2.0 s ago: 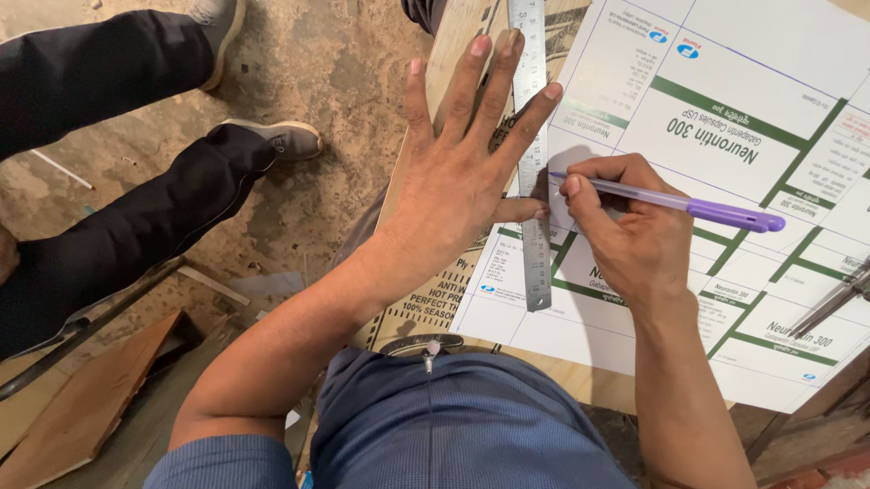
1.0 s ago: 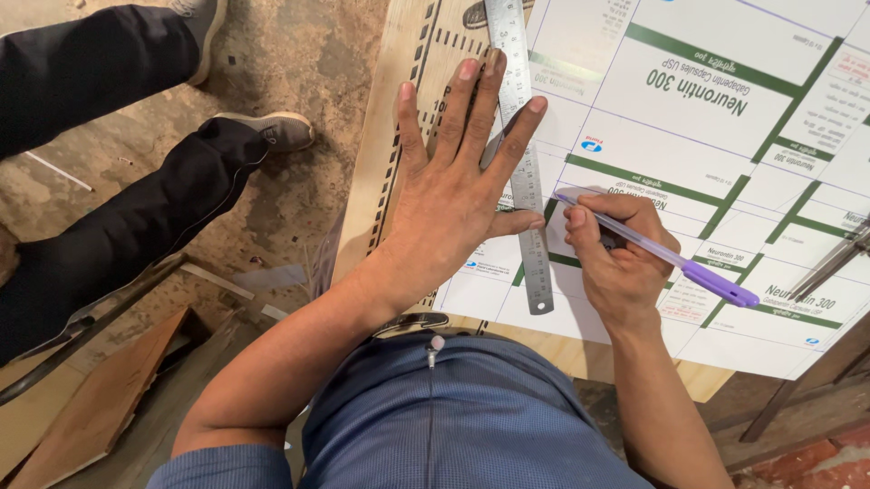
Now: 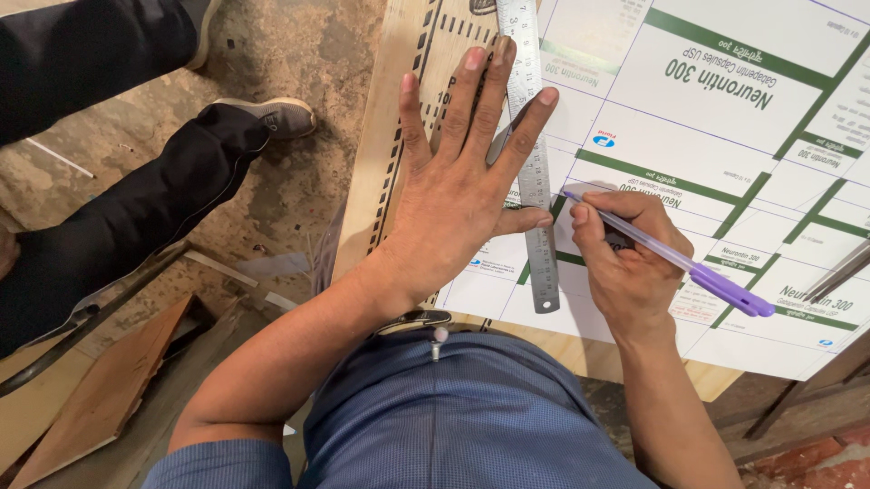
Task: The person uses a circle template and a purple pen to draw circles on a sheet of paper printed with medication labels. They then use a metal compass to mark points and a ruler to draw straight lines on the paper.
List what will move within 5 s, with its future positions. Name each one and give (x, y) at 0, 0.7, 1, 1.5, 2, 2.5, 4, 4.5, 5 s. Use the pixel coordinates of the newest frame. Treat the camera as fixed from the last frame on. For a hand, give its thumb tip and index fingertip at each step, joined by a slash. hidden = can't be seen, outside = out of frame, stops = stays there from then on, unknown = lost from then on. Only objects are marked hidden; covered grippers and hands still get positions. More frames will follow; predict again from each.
purple pen: (666, 254) (662, 254) (665, 255) (664, 206) (593, 323) (761, 292) (684, 91) (627, 123) (710, 116)
steel ruler: (531, 153) (536, 151) (537, 150) (535, 143) (527, 155) (845, 82) (861, 182) stops
left hand: (545, 226)/(550, 93) (551, 221)/(558, 91) (551, 223)/(561, 91) (548, 219)/(553, 88) (538, 233)/(529, 145) (546, 252)/(552, 168) (550, 241)/(566, 184) (545, 265)/(535, 185) (548, 226)/(528, 138)
right hand: (580, 210)/(592, 201) (574, 211)/(586, 200) (575, 210)/(586, 199) (589, 173)/(596, 165) (566, 265)/(574, 244) (763, 237)/(790, 198) (592, 65)/(593, 57) (557, 109)/(554, 97) (633, 91)/(626, 82)

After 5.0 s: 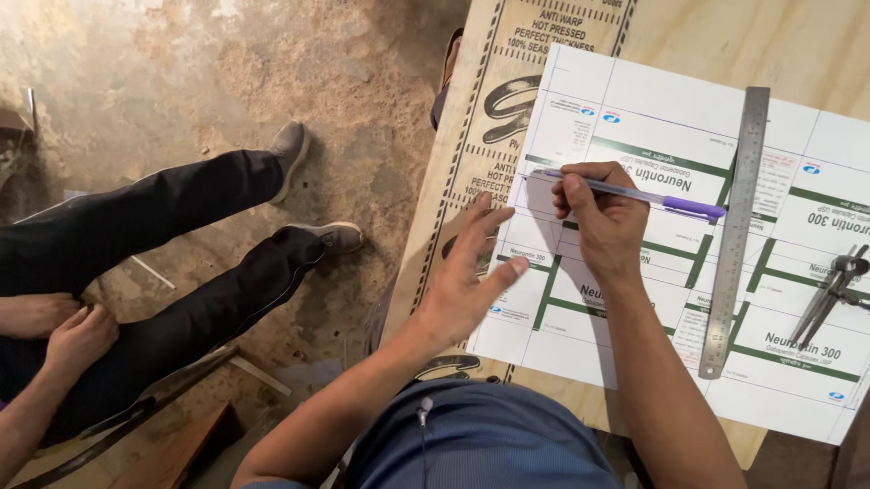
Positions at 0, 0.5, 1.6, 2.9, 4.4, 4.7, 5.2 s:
purple pen: (625, 193) (624, 185) (798, 312) hidden outside stops
steel ruler: (735, 231) (735, 231) (849, 248) (831, 327) (831, 327) (842, 292) outside
paper sheet printed with medication labels: (693, 244) (716, 244) (635, 219) (651, 200) (609, 179) stops
metal spring compass with red marking: hidden hidden hidden (860, 358) (534, 296) (449, 226) (428, 238)
left hand: (524, 265)/(508, 212) (481, 214)/(487, 180) (420, 195)/(422, 156) (523, 233)/(544, 187) (633, 344)/(637, 336) (473, 258)/(505, 258) (482, 282)/(504, 309)
right hand: (572, 180)/(568, 176) (559, 170)/(554, 165) (807, 296)/(820, 272) (848, 408)/outside (801, 394)/(823, 385) (771, 393)/(790, 387) (837, 403)/(821, 401)

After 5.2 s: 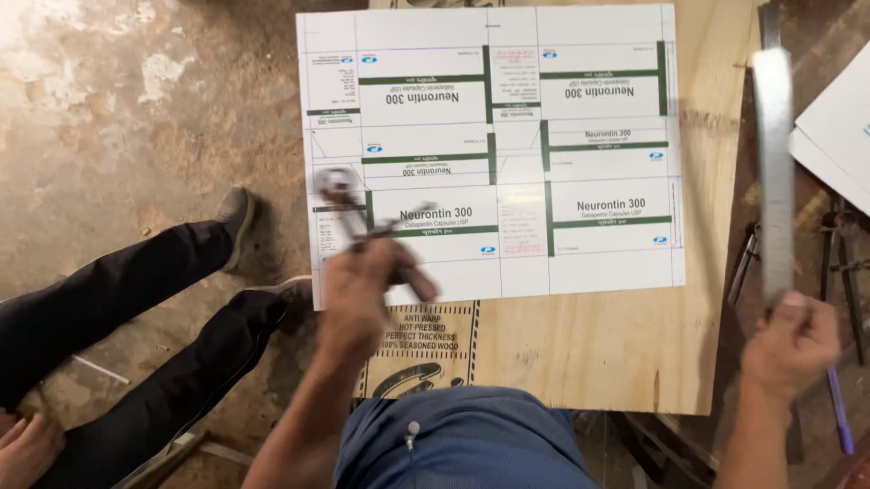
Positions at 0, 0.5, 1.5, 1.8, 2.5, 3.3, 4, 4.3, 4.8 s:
steel ruler: (775, 183) (617, 208) (596, 239) (593, 238) (584, 236) (576, 236) (575, 241) (570, 244) (516, 248)
metal spring compass with red marking: (364, 238) (419, 230) (386, 236) (388, 237) (380, 238) (365, 237) (360, 247) (357, 236) (496, 201)
left hand: (376, 244)/(409, 268) (435, 221)/(451, 235) (401, 212)/(414, 224) (403, 212)/(415, 222) (400, 213)/(411, 224) (396, 214)/(406, 221) (393, 220)/(403, 227) (387, 210)/(399, 227) (502, 205)/(498, 215)
right hand: (782, 306)/(771, 308) (716, 242)/(715, 260) (645, 236)/(677, 228) (644, 235)/(677, 229) (635, 231)/(666, 226) (627, 233)/(660, 224) (630, 235)/(666, 227) (628, 240)/(657, 232) (567, 190)/(570, 161)

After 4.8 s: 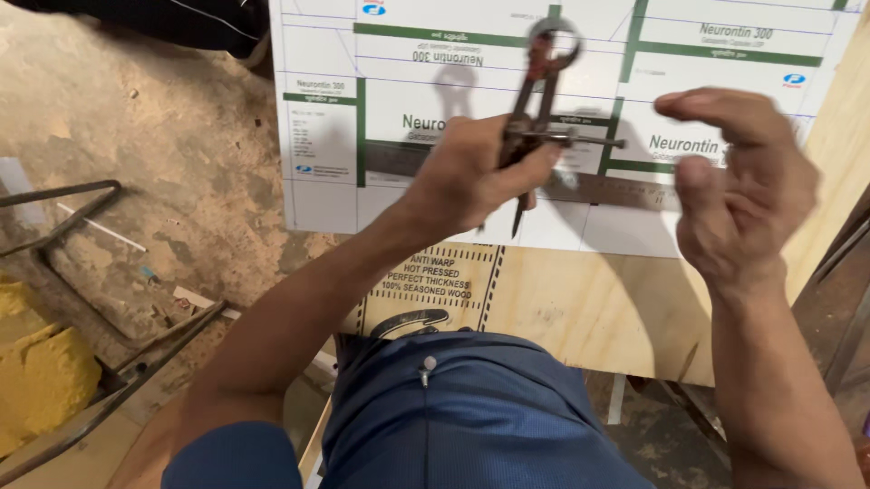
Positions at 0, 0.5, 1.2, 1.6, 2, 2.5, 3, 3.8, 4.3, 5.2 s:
metal spring compass with red marking: (533, 125) (561, 118) (543, 77) (533, 73) (531, 71) (533, 70) (535, 68) (531, 68) (527, 68) (536, 75)
left hand: (555, 162)/(546, 171) (577, 148)/(568, 166) (548, 111)/(550, 90) (532, 84)/(516, 94) (530, 83)/(519, 89) (528, 90)/(525, 86) (531, 88)/(519, 87) (526, 86)/(520, 86) (525, 84)/(517, 86) (523, 95)/(519, 93)
right hand: (669, 171)/(679, 118) (601, 139)/(611, 101) (581, 87)/(597, 66) (574, 78)/(592, 59) (582, 87)/(596, 63) (572, 88)/(589, 60) (578, 91)/(587, 65) (567, 73)/(578, 51) (578, 73)/(570, 66) (576, 79)/(577, 88)

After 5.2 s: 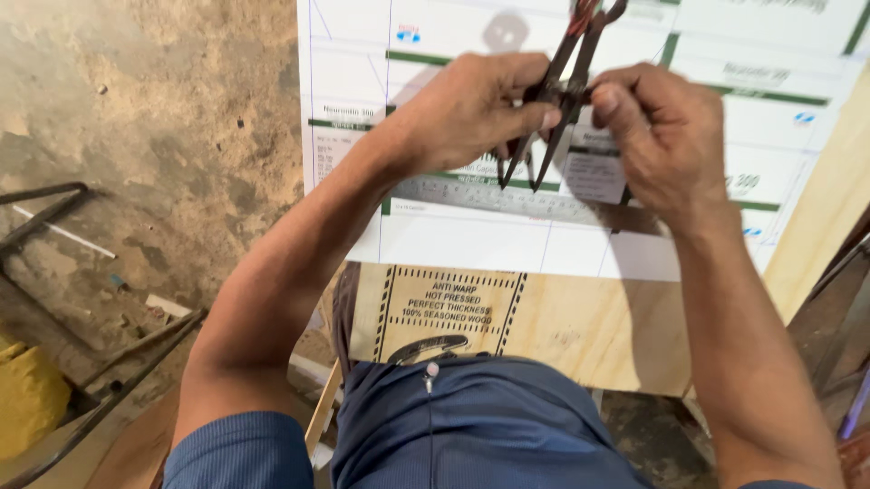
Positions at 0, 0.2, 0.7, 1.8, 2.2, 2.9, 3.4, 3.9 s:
steel ruler: (544, 205) (544, 205) (544, 205) (544, 205) (569, 160) (524, 60) (524, 60) (517, 58)
metal spring compass with red marking: (560, 92) (551, 100) (572, 141) (667, 216) (729, 175) (626, 54) (615, 62) (609, 69)
left hand: (553, 113)/(545, 110) (549, 122)/(537, 117) (569, 170)/(575, 154) (611, 257)/(615, 234) (606, 208)/(630, 142) (549, 139)/(549, 130) stops
right hand: (601, 98)/(594, 106) (609, 111)/(592, 94) (575, 186)/(566, 157) (705, 254)/(717, 183) (739, 167)/(802, 106) (620, 7)/outside (611, 8)/(639, 21) (611, 11)/(623, 33)

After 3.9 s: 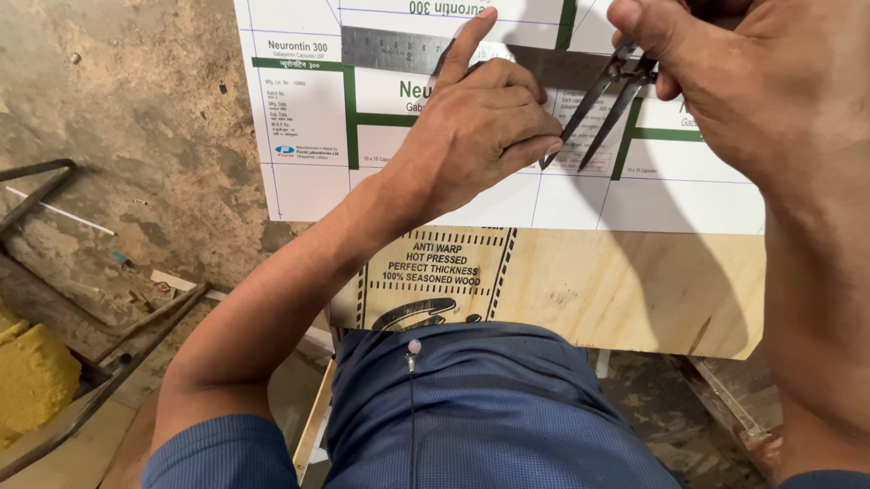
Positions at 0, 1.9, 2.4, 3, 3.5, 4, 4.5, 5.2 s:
metal spring compass with red marking: (621, 68) (621, 74) (612, 95) (595, 81) (603, 84) (601, 97) (621, 113) (655, 113)
left hand: (556, 146)/(554, 137) (576, 144)/(568, 134) (599, 134)/(591, 114) (602, 102)/(590, 103) (609, 104)/(587, 112) (601, 119)/(585, 116) (593, 147)/(592, 133) (580, 161)/(582, 139)

